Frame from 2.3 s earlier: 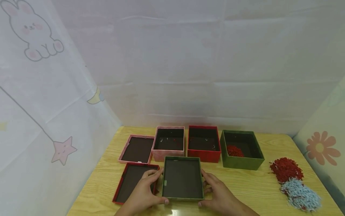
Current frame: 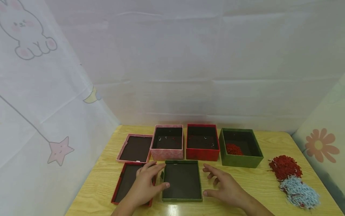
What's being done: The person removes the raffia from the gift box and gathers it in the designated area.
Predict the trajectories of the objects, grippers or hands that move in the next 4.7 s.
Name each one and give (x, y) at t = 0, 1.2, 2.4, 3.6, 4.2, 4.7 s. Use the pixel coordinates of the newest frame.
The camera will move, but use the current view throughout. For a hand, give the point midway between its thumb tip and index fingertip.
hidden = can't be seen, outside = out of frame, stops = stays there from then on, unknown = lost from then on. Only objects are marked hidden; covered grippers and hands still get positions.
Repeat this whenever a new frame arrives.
left hand: (164, 174) (189, 160) (219, 153) (225, 148) stops
right hand: (198, 178) (217, 163) (231, 147) (225, 148) (221, 148) (219, 150)

